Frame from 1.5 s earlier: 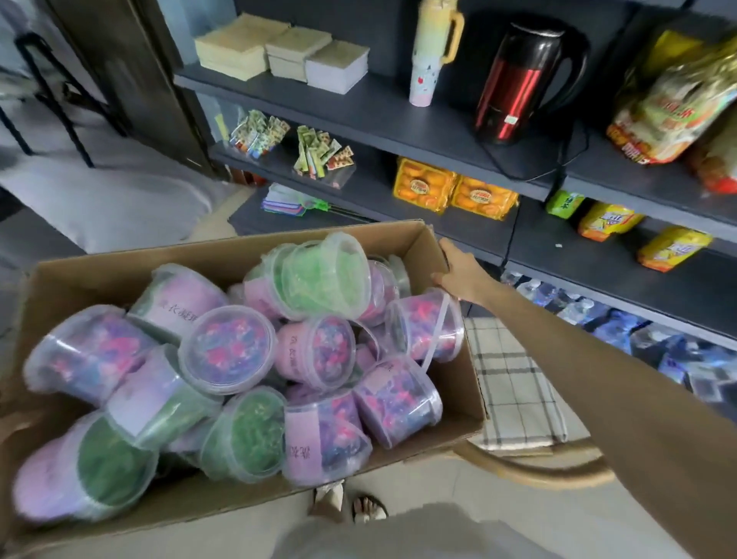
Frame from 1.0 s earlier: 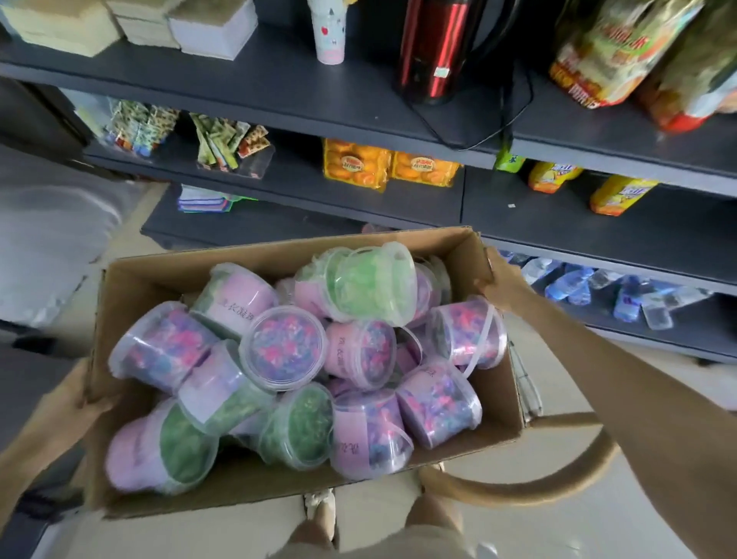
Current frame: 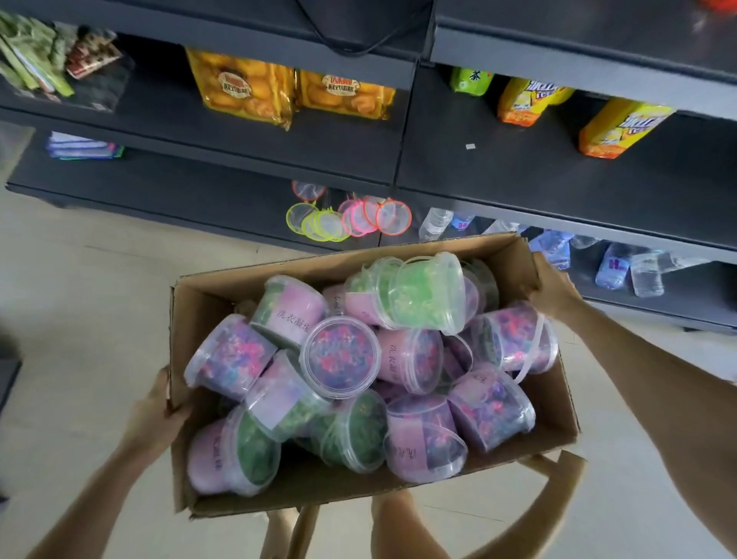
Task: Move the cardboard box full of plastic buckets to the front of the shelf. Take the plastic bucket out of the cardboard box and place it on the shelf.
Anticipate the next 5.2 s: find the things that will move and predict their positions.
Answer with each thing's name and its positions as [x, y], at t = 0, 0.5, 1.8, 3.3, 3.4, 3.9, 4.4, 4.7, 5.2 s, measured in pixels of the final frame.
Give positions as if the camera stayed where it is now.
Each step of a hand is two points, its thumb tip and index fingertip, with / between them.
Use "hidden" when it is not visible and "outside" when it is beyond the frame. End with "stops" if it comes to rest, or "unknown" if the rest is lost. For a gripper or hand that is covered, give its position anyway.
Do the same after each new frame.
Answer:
large open cardboard box: [368, 371] [372, 368] [346, 392] [346, 392] [346, 392] [346, 392] hidden hidden hidden
pink-labeled plastic bucket of green pods: [425, 294] [425, 294] [270, 351] [45, 330] outside hidden hidden hidden hidden
pink-labeled plastic bucket of green pods: [367, 295] [367, 295] hidden [370, 288] [348, 275] outside hidden hidden hidden
left hand: [194, 408]/[175, 382] [200, 404]/[183, 374] [211, 420]/[195, 287] [56, 393]/[1, 306] outside unknown
right hand: [525, 290]/[526, 254] [519, 283]/[523, 259] [288, 332]/[294, 324] [392, 298]/[385, 286] [362, 280]/[358, 270] unknown

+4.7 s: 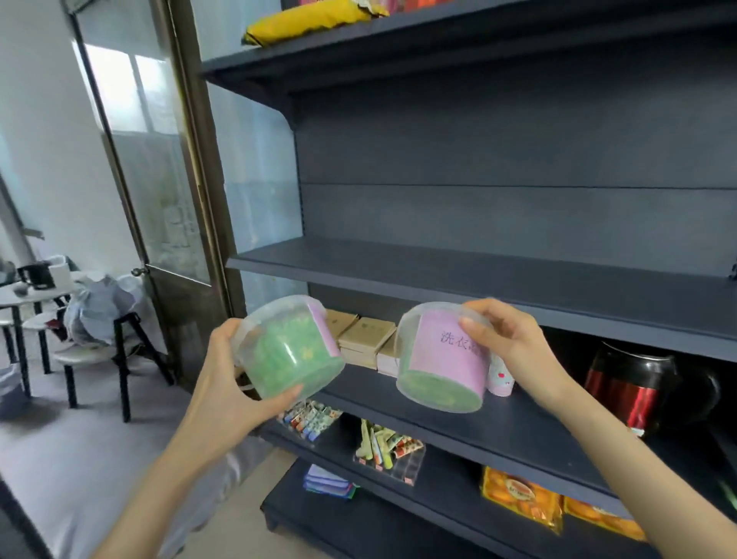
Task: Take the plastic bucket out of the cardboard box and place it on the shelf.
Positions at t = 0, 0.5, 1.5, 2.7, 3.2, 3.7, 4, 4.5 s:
pink-labeled plastic bucket of green pods: [288, 349] [248, 246] [242, 208] [328, 209] [358, 231] stops
pink-labeled plastic bucket of green pods: [444, 356] [378, 258] [321, 231] [311, 221] [324, 229] stops
left hand: [303, 395]/[257, 321] [267, 272]/[219, 234] [247, 222]/[226, 197] [308, 228]/[313, 201] [311, 228]/[319, 215] [299, 225]/[304, 216] [286, 243]/[287, 234] [295, 268]/[293, 262]
right hand: [461, 322]/[454, 321] [379, 228]/[376, 229] [321, 232]/[319, 224] [321, 195]/[335, 202] [348, 226]/[363, 220] [359, 232]/[373, 222] [368, 240]/[395, 237] [422, 293]/[452, 285]

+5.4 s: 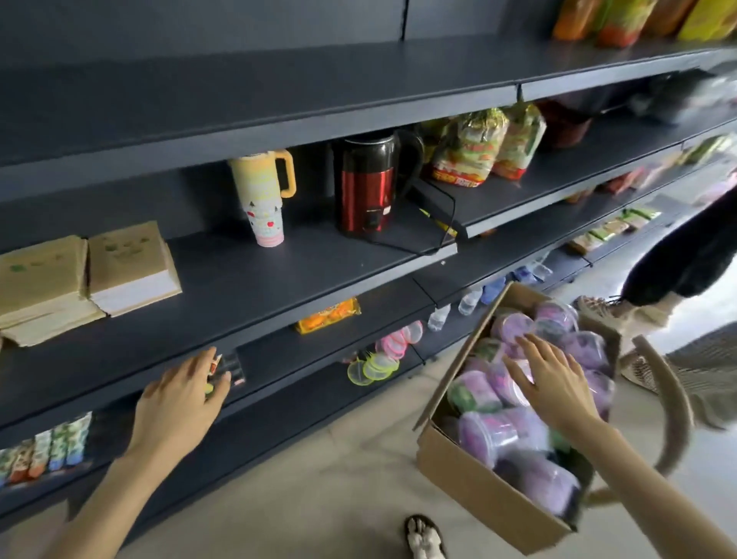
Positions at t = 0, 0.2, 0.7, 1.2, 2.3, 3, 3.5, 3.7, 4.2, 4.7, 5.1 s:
pink-labeled plastic bucket of green pods: [473, 393] [473, 393] [473, 393] [473, 393] [503, 406] [477, 377] [475, 371] [473, 366] [446, 363] [216, 353] outside
pink-labeled plastic bucket of green pods: hidden [562, 426] [562, 426] [562, 426] [562, 426] [557, 424] [556, 422] [561, 419] [550, 393] [413, 302] [202, 171]
left hand: [222, 393]/[205, 373] [327, 388]/[312, 365] [453, 403]/[437, 377] [449, 409]/[437, 380] [506, 418]/[501, 367] [493, 399]/[467, 351] [494, 395]/[466, 347] [491, 392]/[466, 344] [464, 399]/[438, 342] [245, 407]/[174, 350] outside
right hand: [505, 359]/[518, 333] [550, 364]/[558, 343] [520, 397]/[512, 366] [491, 397]/[472, 363] [516, 418]/[516, 372] [560, 424]/[564, 408] [566, 414]/[558, 399] [585, 414]/[576, 400] [579, 384]/[577, 381] [453, 280]/[437, 278] [249, 118]/[218, 115]

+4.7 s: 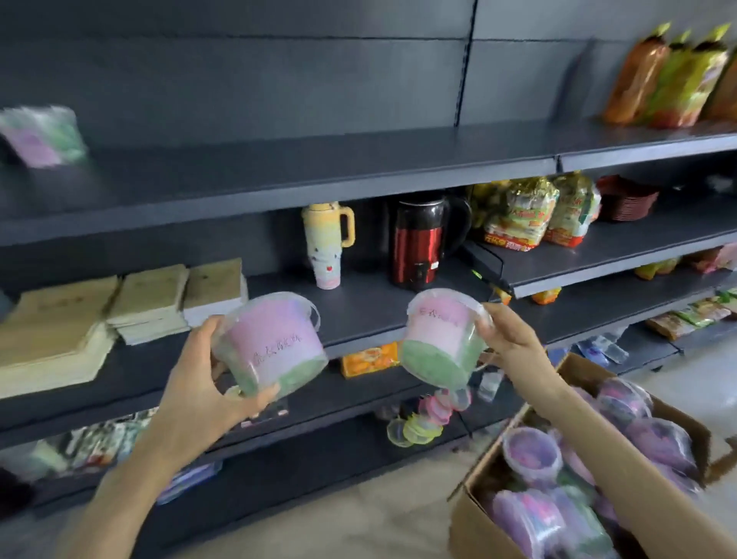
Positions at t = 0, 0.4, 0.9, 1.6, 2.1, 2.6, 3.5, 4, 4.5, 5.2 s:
pink-labeled plastic bucket of green pods: [271, 345] [10, 232] outside outside outside outside [201, 132] [206, 128] stops
pink-labeled plastic bucket of green pods: [443, 338] [280, 205] [178, 100] [113, 124] [130, 130] stops
left hand: [284, 393]/[243, 328] [30, 293]/outside outside outside outside outside [40, 137]/[31, 103] [46, 143]/[32, 105] [3, 129]/outside [151, 210]/[145, 196]
right hand: [478, 317]/[465, 314] [322, 174]/[303, 173] [197, 68]/[185, 66] [124, 102]/[113, 99] [173, 130]/[135, 107] outside [191, 149]/[184, 99] [187, 131]/[190, 108] [204, 124]/[224, 105] [389, 208]/[415, 188]

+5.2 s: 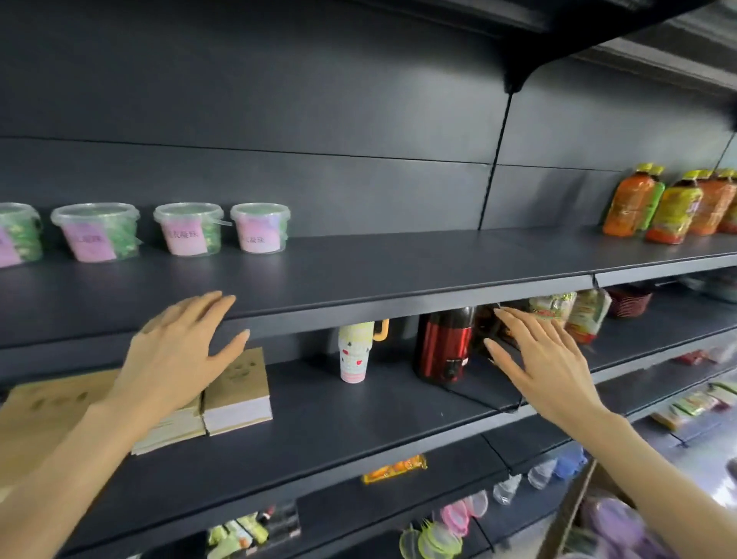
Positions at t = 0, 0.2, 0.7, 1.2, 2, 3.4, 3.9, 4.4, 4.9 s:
pink-labeled plastic bucket of green pods: hidden hidden outside outside outside outside outside outside [606, 500]
left hand: [243, 334]/[225, 311] [306, 376]/[282, 348] [408, 463]/[399, 431] [551, 542]/[540, 512] outside/[591, 556] outside/[601, 537] outside/[584, 542] outside [616, 552]/[579, 467]
right hand: [489, 340]/[499, 313] [565, 384]/[569, 357] [692, 520]/[703, 499] outside outside outside outside outside [701, 553]/[684, 536]

